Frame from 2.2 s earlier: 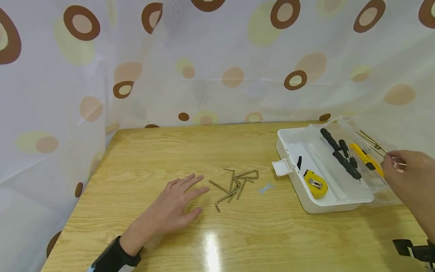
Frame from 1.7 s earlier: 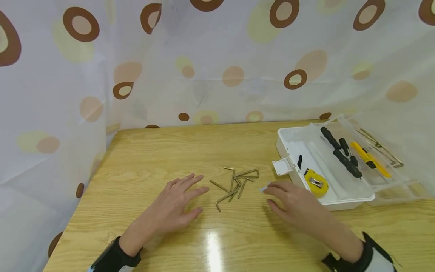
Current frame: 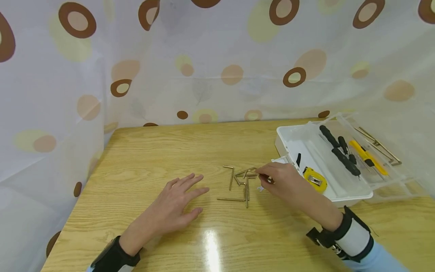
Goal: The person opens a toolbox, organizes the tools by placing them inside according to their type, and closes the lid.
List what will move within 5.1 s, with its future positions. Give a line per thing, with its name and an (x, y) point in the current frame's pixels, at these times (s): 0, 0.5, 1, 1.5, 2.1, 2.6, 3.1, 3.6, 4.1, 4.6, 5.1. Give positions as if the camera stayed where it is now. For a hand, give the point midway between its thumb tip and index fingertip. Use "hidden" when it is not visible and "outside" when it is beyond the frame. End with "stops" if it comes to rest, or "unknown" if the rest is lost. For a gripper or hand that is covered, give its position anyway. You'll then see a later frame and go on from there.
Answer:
brass hex key: (254, 174) (298, 150) (365, 134) (384, 146) hidden hidden hidden hidden hidden hidden hidden
brass hex key: (231, 199) (231, 199) (231, 199) (231, 199) (231, 199) (231, 199) (230, 200) (259, 230) (258, 193) (271, 177) (327, 145)
brass hex key: (244, 191) (244, 191) (244, 191) (244, 191) (244, 191) (244, 191) (244, 191) (254, 196) (260, 200) stops
brass hex key: (247, 192) (247, 192) (247, 192) (247, 192) (247, 192) (247, 192) (247, 192) (254, 193) (262, 199) stops
left hand: (211, 197) (221, 204) (228, 218) (232, 226) (230, 224) (224, 219) (221, 218) unknown
right hand: (262, 175) (305, 157) (372, 143) (388, 149) (374, 149) (273, 186) (246, 202) (264, 214) (267, 193) (280, 180) (338, 153)

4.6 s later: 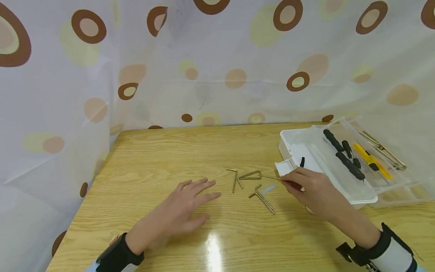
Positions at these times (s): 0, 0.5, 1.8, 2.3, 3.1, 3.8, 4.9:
brass hex key: (275, 178) (331, 147) (378, 146) hidden hidden hidden hidden
brass hex key: (263, 202) (263, 202) (263, 202) (263, 202) (262, 199) (278, 206) (306, 166)
left hand: (220, 203) (227, 205) (230, 215) (226, 213) (225, 213) (226, 213) (228, 211)
right hand: (284, 182) (342, 156) (387, 152) (361, 148) (269, 211) (284, 208) (315, 174)

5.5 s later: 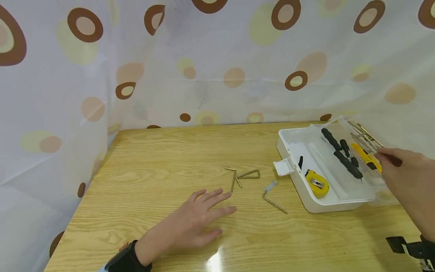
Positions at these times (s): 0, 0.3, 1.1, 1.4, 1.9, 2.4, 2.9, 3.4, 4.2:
brass hex key: (370, 147) (390, 149) (391, 158) stops
brass hex key: (273, 203) (273, 203) (273, 203) (273, 203) (270, 203) (272, 209) (274, 200) (274, 195) (314, 168)
left hand: (233, 217) (234, 219) (232, 217) (231, 216) (229, 217) (228, 216) (228, 216) (223, 209) (226, 209)
right hand: (378, 152) (397, 155) (378, 156) (324, 165) (276, 202) (279, 210) (281, 202) (281, 198) (322, 176)

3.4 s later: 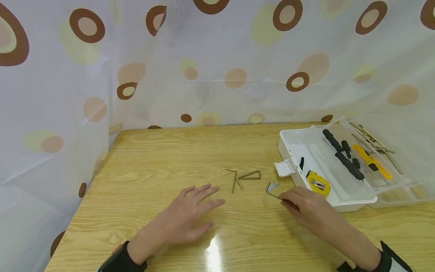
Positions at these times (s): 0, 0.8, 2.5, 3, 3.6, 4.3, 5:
brass hex key: (275, 196) (316, 169) hidden hidden hidden hidden hidden
brass hex key: (248, 175) (248, 175) (248, 175) (248, 175) (248, 175) (243, 184) (245, 178)
right hand: (282, 199) (323, 177) unknown

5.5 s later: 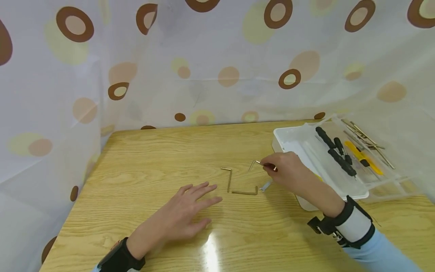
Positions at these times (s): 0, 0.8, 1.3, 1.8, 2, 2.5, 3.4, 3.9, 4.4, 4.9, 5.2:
brass hex key: (260, 163) (321, 139) (364, 134) (377, 141) (375, 143) hidden hidden hidden hidden hidden hidden
brass hex key: (246, 193) (246, 193) (246, 193) (246, 193) (246, 193) (246, 193) (239, 189) (239, 177) (266, 157) (314, 136) (345, 131)
left hand: (221, 207) (229, 217) (230, 219) unknown
right hand: (266, 167) (327, 146) (370, 140) (382, 146) (377, 146) (277, 169) (245, 188) (246, 177) (271, 161) (319, 142) (349, 138)

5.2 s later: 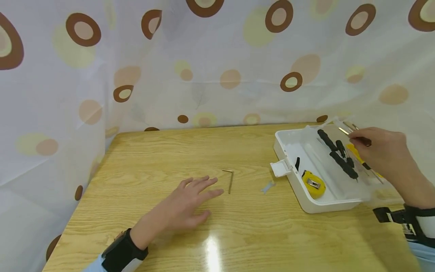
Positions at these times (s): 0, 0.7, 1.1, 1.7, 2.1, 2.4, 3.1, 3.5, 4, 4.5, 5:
brass hex key: (346, 133) (369, 143) (369, 144) hidden hidden hidden hidden hidden hidden hidden hidden
brass hex key: (231, 179) (231, 179) (231, 179) (231, 179) (231, 179) (231, 179) (234, 209) (234, 195) (275, 154) (338, 136) (368, 140)
left hand: (222, 199) (226, 205) (228, 209) (225, 209) (214, 202) (201, 199) (190, 202) (190, 198) (215, 205) (229, 214) (231, 215)
right hand: (351, 140) (377, 147) (374, 152) (342, 151) (275, 162) (249, 175) (246, 205) (250, 194) (281, 159) (343, 143) (373, 142)

